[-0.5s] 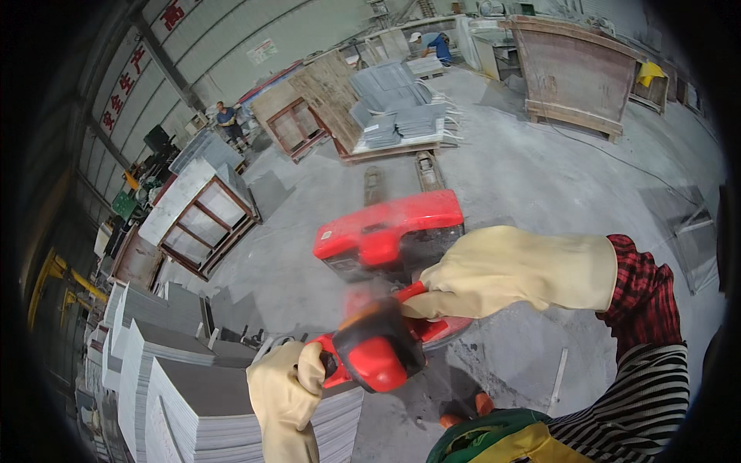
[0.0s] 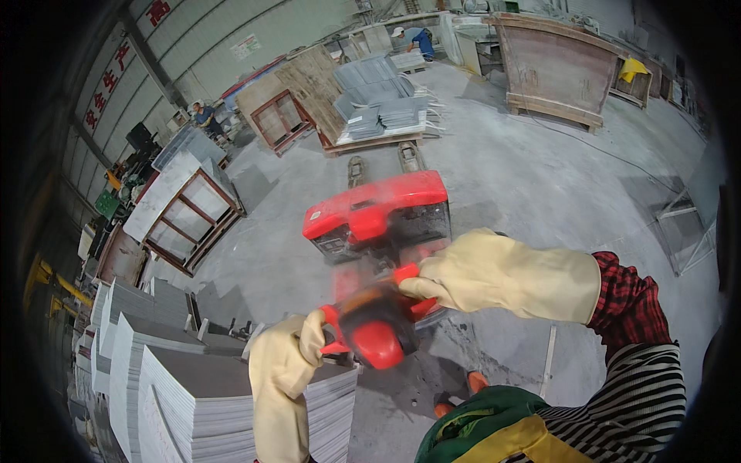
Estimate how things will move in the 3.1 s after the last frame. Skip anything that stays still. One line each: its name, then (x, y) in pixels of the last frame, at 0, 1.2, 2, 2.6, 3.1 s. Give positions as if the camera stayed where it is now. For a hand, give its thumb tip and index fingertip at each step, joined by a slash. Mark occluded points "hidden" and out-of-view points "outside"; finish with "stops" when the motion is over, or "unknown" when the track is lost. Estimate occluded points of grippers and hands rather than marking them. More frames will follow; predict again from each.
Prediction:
red electric pallet jack: (375, 234) (358, 272) (345, 289) (347, 274) (355, 245)
left hand: (317, 322)/(314, 340) (287, 346)/(289, 351) (254, 317)/(263, 331) (253, 321)/(253, 322) (253, 309)/(252, 308)
right hand: (434, 296)/(423, 286) (417, 341)/(386, 327) (337, 344)/(363, 328) (331, 361)/(341, 342) (333, 340)/(319, 327)

